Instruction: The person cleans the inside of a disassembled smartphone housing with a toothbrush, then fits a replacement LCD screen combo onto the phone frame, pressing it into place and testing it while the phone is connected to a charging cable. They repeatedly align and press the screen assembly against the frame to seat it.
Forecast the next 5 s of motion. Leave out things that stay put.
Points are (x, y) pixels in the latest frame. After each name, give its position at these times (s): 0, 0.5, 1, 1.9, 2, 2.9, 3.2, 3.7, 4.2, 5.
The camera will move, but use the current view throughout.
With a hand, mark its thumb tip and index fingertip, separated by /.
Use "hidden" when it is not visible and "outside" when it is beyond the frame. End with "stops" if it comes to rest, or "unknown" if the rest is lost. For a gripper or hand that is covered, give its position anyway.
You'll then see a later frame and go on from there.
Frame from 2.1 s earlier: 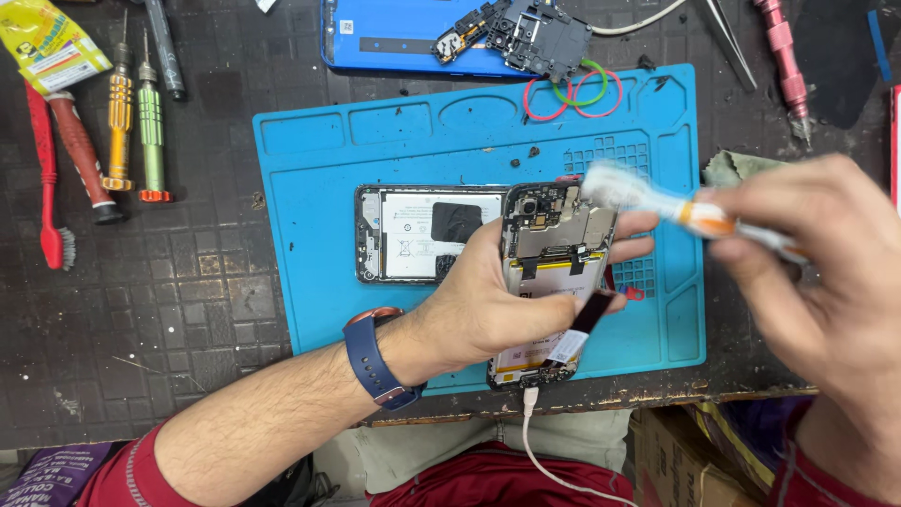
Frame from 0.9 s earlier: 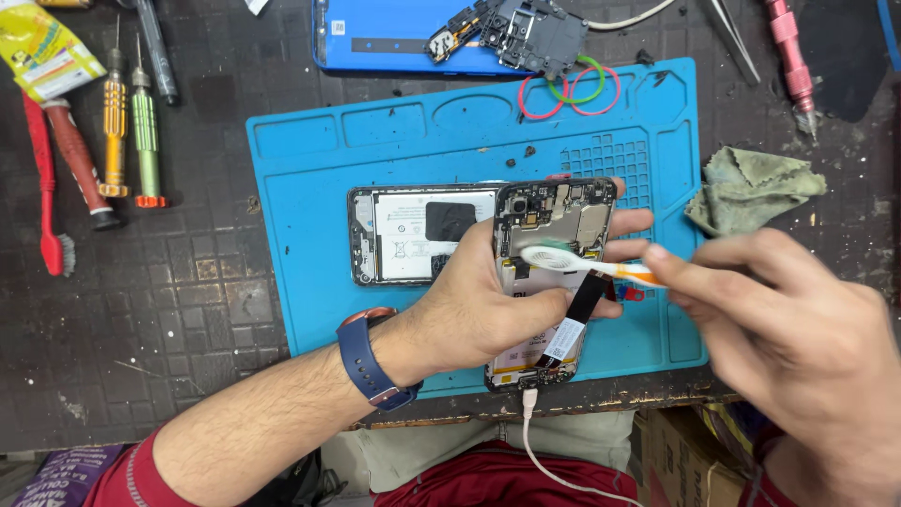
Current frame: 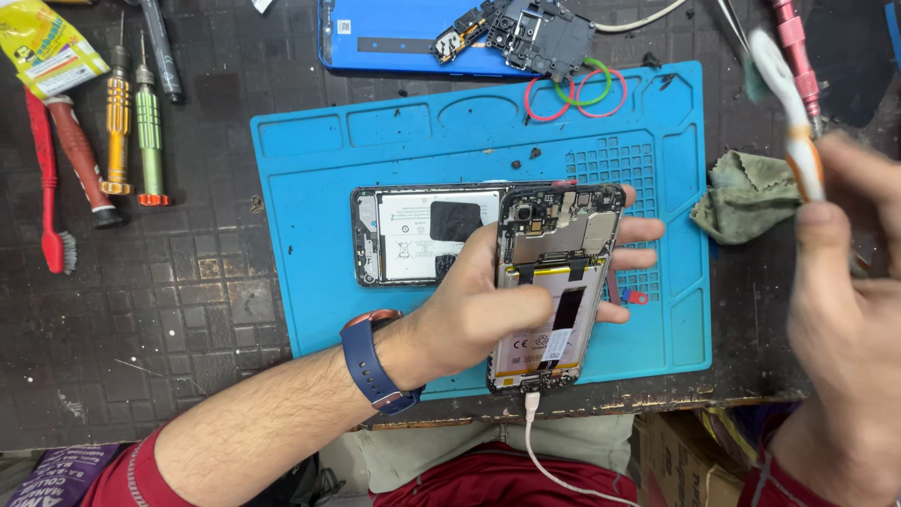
white and orange toothbrush: (802, 152) (773, 105) stops
left hand: (551, 297)/(624, 195) (546, 314)/(628, 196) (555, 309)/(625, 211) (565, 308)/(600, 249) (566, 307)/(598, 251) (566, 304)/(608, 246) (564, 300)/(607, 232) (555, 302)/(612, 217) (550, 297)/(600, 230) (547, 305)/(609, 239)
right hand: (804, 214)/(839, 167) (586, 306)/(714, 217) (567, 318)/(697, 212) (572, 256)/(600, 178) (571, 254)/(600, 179) (573, 250)/(593, 181) (573, 259)/(619, 170) (577, 300)/(565, 258) (573, 285)/(551, 252) (570, 322)/(561, 263)

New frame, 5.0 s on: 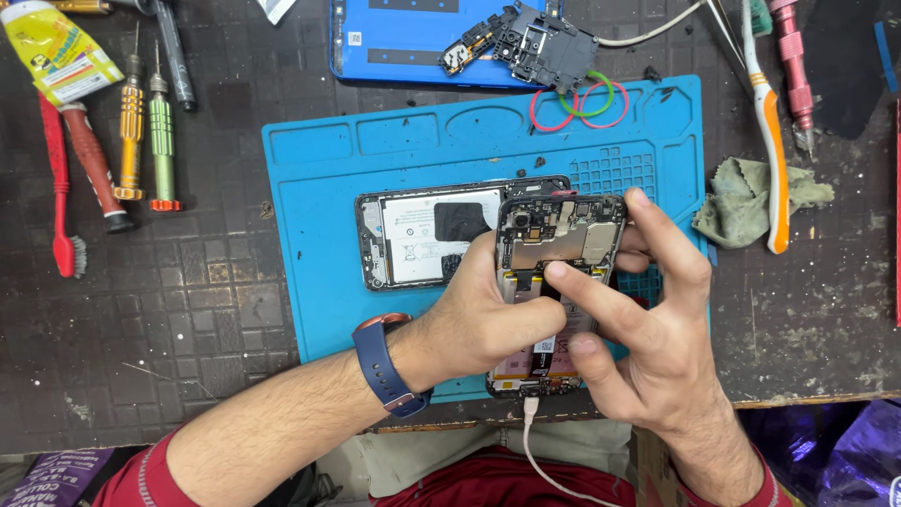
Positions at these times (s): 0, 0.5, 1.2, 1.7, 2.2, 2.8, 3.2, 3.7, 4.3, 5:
left hand: (549, 310)/(609, 246) (546, 298)/(613, 214) (544, 291)/(618, 234) (539, 292)/(614, 233) (529, 275)/(614, 214) (498, 225)/(600, 197) (490, 211)/(599, 197) (503, 213)/(601, 198) (558, 260)/(608, 181) (577, 301)/(586, 186)
right hand: (570, 327)/(562, 270) (569, 317)/(557, 258) (577, 343)/(574, 274) (569, 330)/(564, 262) (567, 362)/(583, 262) (559, 357)/(568, 270) (542, 359)/(557, 266) (559, 373)/(579, 261) (626, 353)/(628, 254) (576, 357)/(594, 258)

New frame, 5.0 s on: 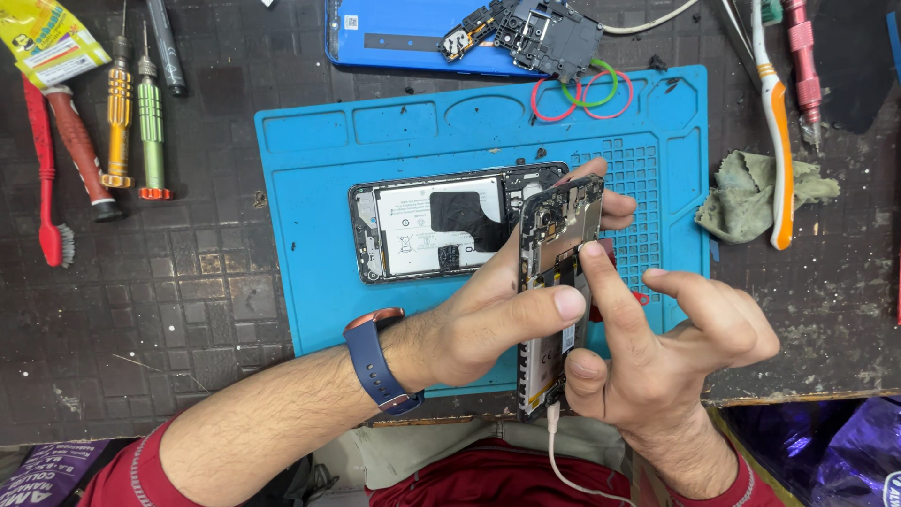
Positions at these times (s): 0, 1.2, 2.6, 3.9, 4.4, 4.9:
opened smartphone with WD replacement screen: (558, 293) (556, 292) (619, 244) (549, 239) stops
left hand: (580, 297)/(589, 178) (567, 258)/(593, 175) (566, 216)/(582, 172) (536, 196)/(550, 167) stops
right hand: (577, 353)/(596, 253) (571, 371)/(599, 258) (650, 329)/(649, 254) (594, 256)/(560, 225) (601, 260)/(567, 220) (605, 259)/(569, 215)

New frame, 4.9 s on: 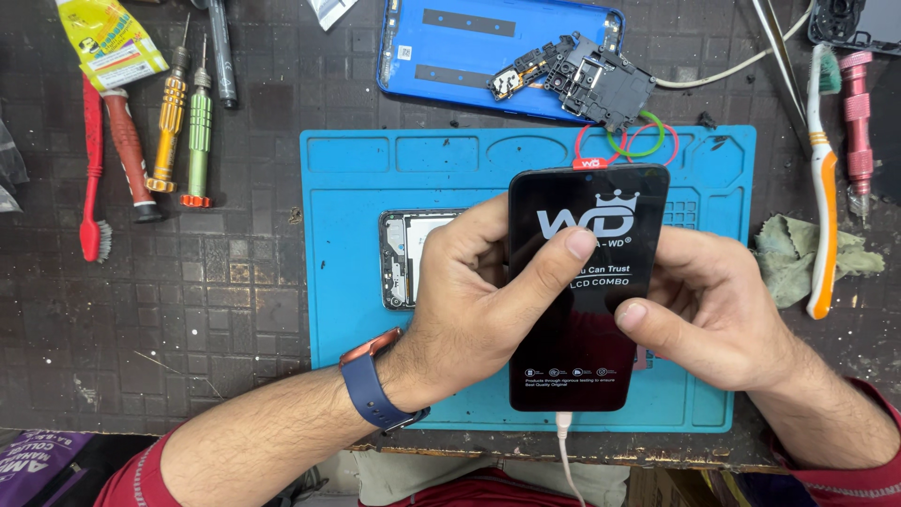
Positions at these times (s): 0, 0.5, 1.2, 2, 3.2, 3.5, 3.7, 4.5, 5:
opened smartphone with WD replacement screen: (580, 287) (537, 246) (536, 247) (510, 337) (512, 345) (466, 281) (460, 273) stops
white charging cable: (563, 424) (598, 396) (606, 404) (697, 412) (715, 358) (594, 412) (565, 399) (557, 396) (558, 395)
left hand: (574, 248)/(587, 219) (510, 201)/(517, 171) (495, 201)/(512, 171) (498, 217)/(588, 283) (472, 264)/(584, 277) (373, 232)/(507, 162) (376, 229)/(493, 147) (368, 245)/(490, 155) (366, 241)/(486, 163)
right hand: (631, 308)/(597, 258) (596, 395)/(646, 348) (582, 370)/(616, 376) (621, 354)/(633, 344) (673, 362)/(649, 314) (581, 417)/(592, 360) (558, 411)/(575, 384) (548, 407)/(564, 386) (554, 406)/(567, 388)

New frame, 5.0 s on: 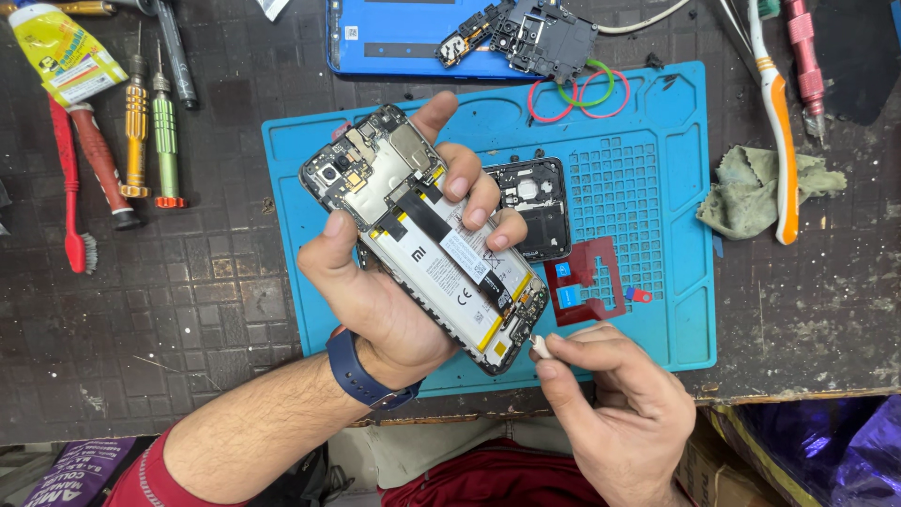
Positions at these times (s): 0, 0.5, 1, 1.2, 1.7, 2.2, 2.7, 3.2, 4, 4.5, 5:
opened smartphone with WD replacement screen: (425, 239) (423, 244) (423, 249) (429, 247) (432, 243) (431, 242) (486, 171) (492, 186) (492, 173) (484, 170) (492, 179)
white charging cable: (542, 348) (540, 346) (543, 350) (552, 349) (565, 349) (551, 344) (585, 334) (616, 326) (601, 309) stops
left hand: (327, 213)/(441, 129) (328, 219)/(437, 147) (327, 212)/(433, 146) (333, 206)/(441, 146) (332, 181)/(438, 141) (329, 180)/(437, 140) (413, 141)/(455, 150) (434, 145)/(468, 142) (452, 160)/(439, 127) (467, 168)/(426, 128) (482, 179)/(413, 110)
right hand: (545, 363)/(555, 344) (543, 360)/(556, 347) (541, 354)/(560, 347) (551, 351)/(570, 350) (566, 350)/(584, 343) (553, 348)/(574, 347) (585, 346)/(607, 323) (623, 337)/(627, 310) (591, 322)/(627, 305) (589, 315)/(615, 292) (588, 312)/(611, 294)

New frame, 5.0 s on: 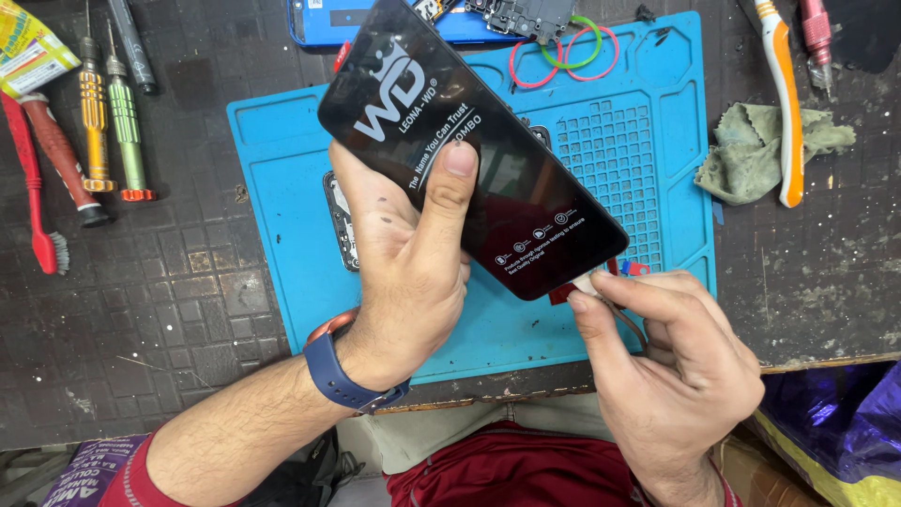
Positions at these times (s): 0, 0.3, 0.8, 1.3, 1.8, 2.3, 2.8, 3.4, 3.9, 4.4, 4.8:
opened smartphone with WD replacement screen: (473, 152) (480, 159) (501, 172) (513, 178) (527, 182) stops
white charging cable: (587, 286) (588, 292) (595, 318) (504, 305) stops
left hand: (460, 152)/(384, 81) (473, 161)/(388, 85) (498, 175)/(434, 111) (521, 176)/(468, 111) (515, 167)/(492, 107) (451, 130)/(476, 99) (466, 142)/(482, 114) (477, 143)/(480, 109) (475, 144)/(467, 114) (469, 141)/(458, 109) (472, 136)/(468, 111)
right hand: (583, 289)/(605, 269) (587, 297)/(612, 278) (598, 325)/(627, 293) (716, 195)/(699, 151) (622, 108)/(585, 98) (583, 196)/(577, 162) (588, 197)/(544, 132) (592, 185)/(547, 120) (582, 176)/(543, 124) (570, 209)/(529, 123) (576, 210)/(537, 119)

